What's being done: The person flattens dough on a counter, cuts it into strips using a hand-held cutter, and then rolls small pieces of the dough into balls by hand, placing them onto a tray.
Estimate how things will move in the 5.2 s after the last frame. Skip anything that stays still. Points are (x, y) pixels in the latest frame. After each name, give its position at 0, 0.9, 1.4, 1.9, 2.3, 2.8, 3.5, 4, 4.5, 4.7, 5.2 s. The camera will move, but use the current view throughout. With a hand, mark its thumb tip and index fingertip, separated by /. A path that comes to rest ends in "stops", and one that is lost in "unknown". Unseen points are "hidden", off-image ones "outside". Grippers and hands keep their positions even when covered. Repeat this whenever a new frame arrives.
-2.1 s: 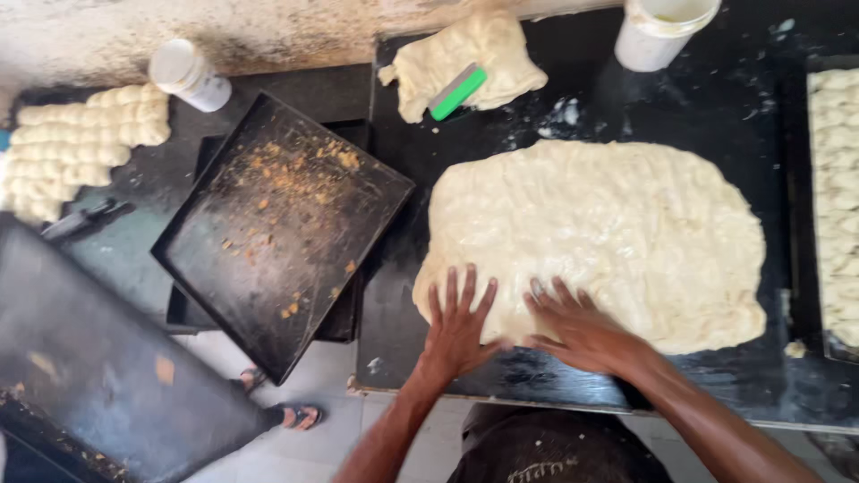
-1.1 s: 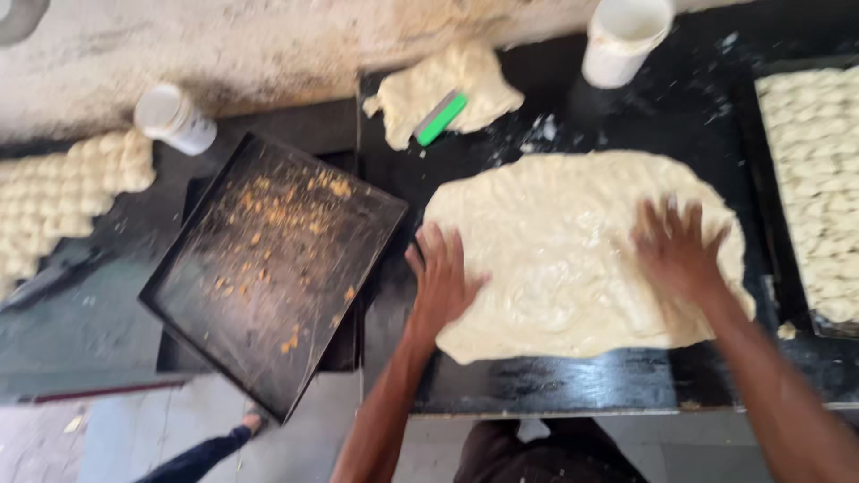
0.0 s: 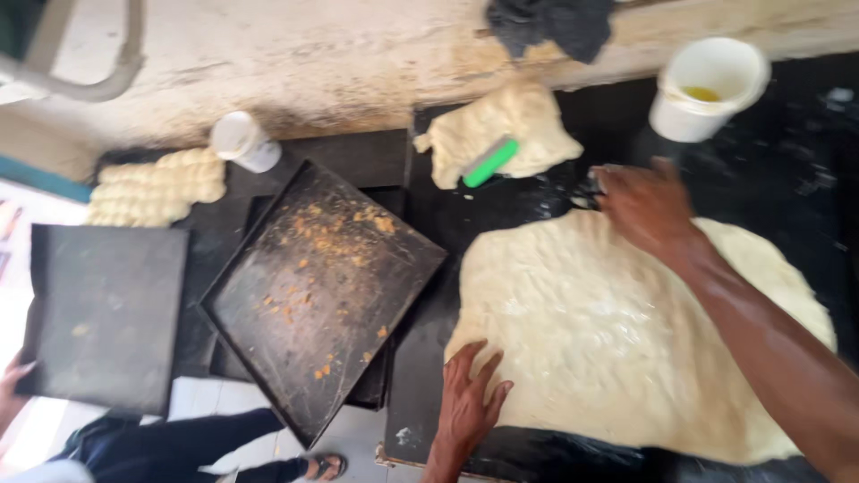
green-handled dough cutter: (489, 161) (512, 302) hidden hidden hidden (528, 345) hidden hidden hidden hidden hidden
left hand: (509, 383)/(499, 352) (467, 339)/(455, 318) outside/(427, 481) (486, 329)/(485, 309) (490, 314)/(491, 295) (487, 310)/(492, 294) (484, 318)/(489, 300) (487, 318)/(491, 304) (485, 316)/(489, 303) (488, 312)/(488, 297) (486, 331)/(487, 316)
right hand: (603, 206)/(603, 172) (526, 312)/(536, 270) (519, 304)/(525, 268) (512, 363)/(519, 338) (523, 227)/(533, 185) (530, 355)/(539, 321) (546, 226)/(558, 188) (539, 354)/(554, 320) (570, 230)/(575, 211) (571, 225)/(578, 192) (572, 347)/(584, 317)

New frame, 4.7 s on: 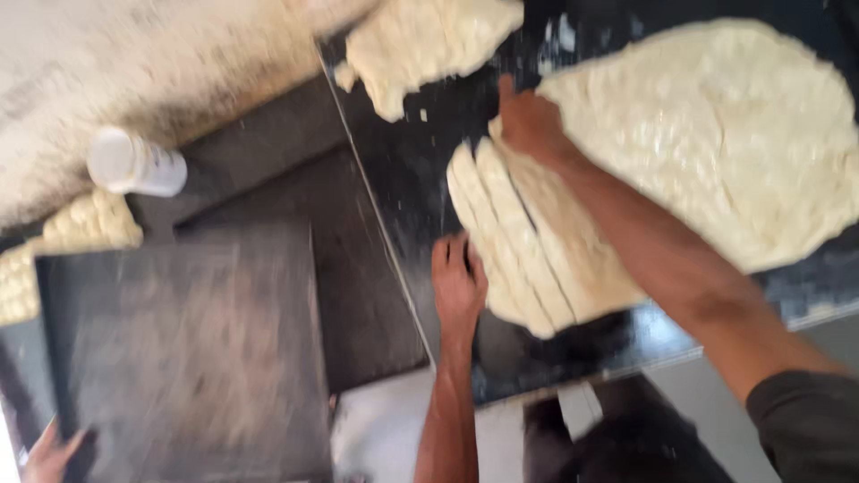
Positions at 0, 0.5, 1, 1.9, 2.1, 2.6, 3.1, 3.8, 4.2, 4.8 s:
green-handled dough cutter: hidden hidden hidden hidden hidden hidden hidden hidden (676, 257) (671, 149)
left hand: (472, 249)/(466, 234) (478, 270)/(473, 254) (474, 267)/(469, 251) (471, 270)/(469, 257) (470, 260)/(467, 245) (470, 264)/(465, 251) (472, 260)/(468, 248) (476, 273)/(468, 261) (468, 271)/(462, 261) (471, 262)/(465, 251)
right hand: (518, 121)/(512, 81) (568, 246)/(568, 211) (554, 139)/(547, 106) (608, 293)/(609, 257) (604, 145)/(604, 108) (594, 182)/(594, 144) (635, 264)/(632, 228) (629, 173)/(628, 135) (664, 282)/(663, 244) (646, 140)/(644, 92)

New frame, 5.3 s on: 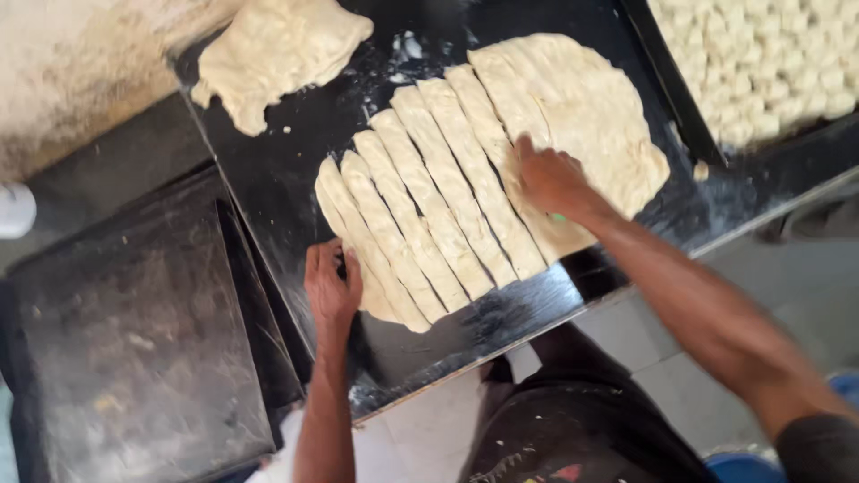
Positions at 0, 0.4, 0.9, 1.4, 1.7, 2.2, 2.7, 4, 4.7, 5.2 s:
green-handled dough cutter: (552, 209) (515, 52) hidden hidden hidden (572, 125) hidden (637, 141) (626, 128) (532, 129)
right hand: (528, 189)/(527, 164) (531, 71)/(527, 51) (529, 114)/(527, 92) (558, 183)/(557, 163) (541, 30)/outside (565, 144)/(563, 106) (590, 93)/(595, 74) (600, 106)/(596, 77) (607, 94)/(605, 88) outside

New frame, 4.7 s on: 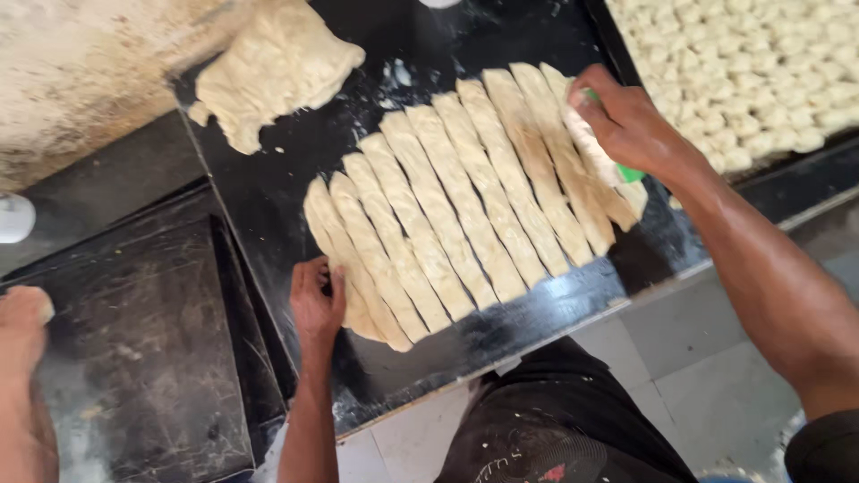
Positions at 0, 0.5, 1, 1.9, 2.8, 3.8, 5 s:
green-handled dough cutter: (604, 138) (515, 146) stops
long strip of dough: (489, 188) (489, 188) (489, 188) (489, 188) (489, 188) (589, 285) (577, 283)
left hand: (338, 269)/(327, 262) (347, 272)/(328, 261) (351, 271)/(330, 261) (353, 259)/(340, 260) (337, 261)/(318, 254) (533, 275)/(517, 224) (622, 277)/(611, 243)
right hand: (583, 106)/(583, 100) outside outside (665, 231)/(702, 180) (427, 191)/(415, 158) (679, 327)/(609, 283) (694, 273)/(694, 195)

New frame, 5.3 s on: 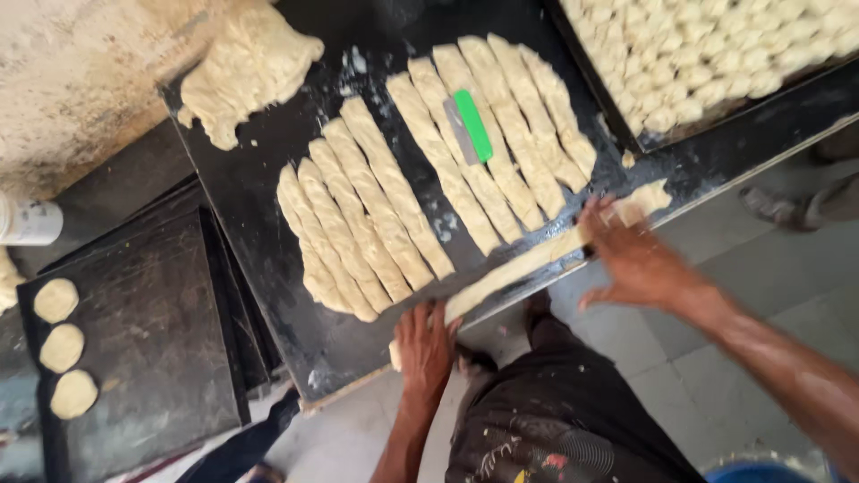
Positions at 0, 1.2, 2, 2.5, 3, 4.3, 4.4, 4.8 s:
green-handled dough cutter: (468, 127) (468, 127) (398, 229) (293, 327) (346, 298) (536, 203) (534, 206) (575, 184)
long strip of dough: (530, 263) (509, 262) (500, 267) stops
small ball of dough: hidden hidden hidden (323, 359) (312, 366) (433, 353) (436, 355) (438, 327)
left hand: (459, 323)/(441, 301) (370, 372)/(344, 333) (331, 381)/(300, 347) (327, 375)/(301, 356) (312, 382)/(304, 358) (435, 360)/(430, 330) (439, 357)/(430, 325) (445, 334)/(444, 312)
right hand: (586, 299)/(589, 203) (381, 429)/(372, 350) (392, 222)/(386, 180) (300, 334)/(285, 312) (354, 308)/(340, 287) (532, 213)/(535, 187) (535, 212)/(537, 185) (566, 200)/(577, 170)

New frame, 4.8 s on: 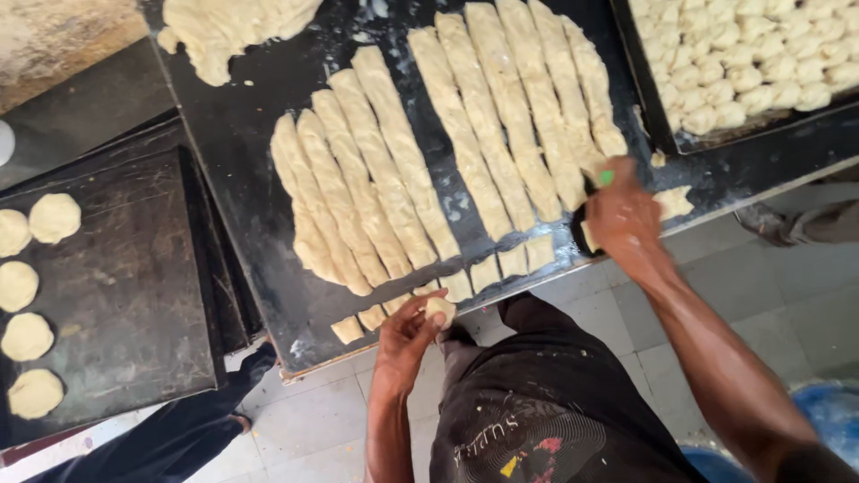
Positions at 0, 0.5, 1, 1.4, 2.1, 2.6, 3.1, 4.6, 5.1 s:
green-handled dough cutter: (604, 180) (656, 167) (659, 199) (691, 198) (586, 142) (549, 125) stops
small ball of dough: (439, 311) (514, 275) hidden hidden (508, 256) (476, 243) (485, 248) (543, 208) outside
small scrap of dough: hidden hidden hidden hidden hidden (741, 167) (501, 239) hidden hidden
left hand: (446, 320)/(446, 296) (550, 281)/(527, 277) (597, 241)/(608, 225) (594, 236)/(592, 216) (518, 262)/(514, 236) (479, 251)/(478, 229) (481, 265)/(480, 227) (525, 215)/(534, 205) (633, 141)/(636, 124)
right hand: (590, 194)/(609, 165) (649, 156)/(658, 128) (643, 218)/(666, 205) (665, 211)/(689, 198) (653, 147)/(644, 129) (746, 175)/(751, 159) (500, 252)/(499, 221) (549, 236)/(539, 215) outside

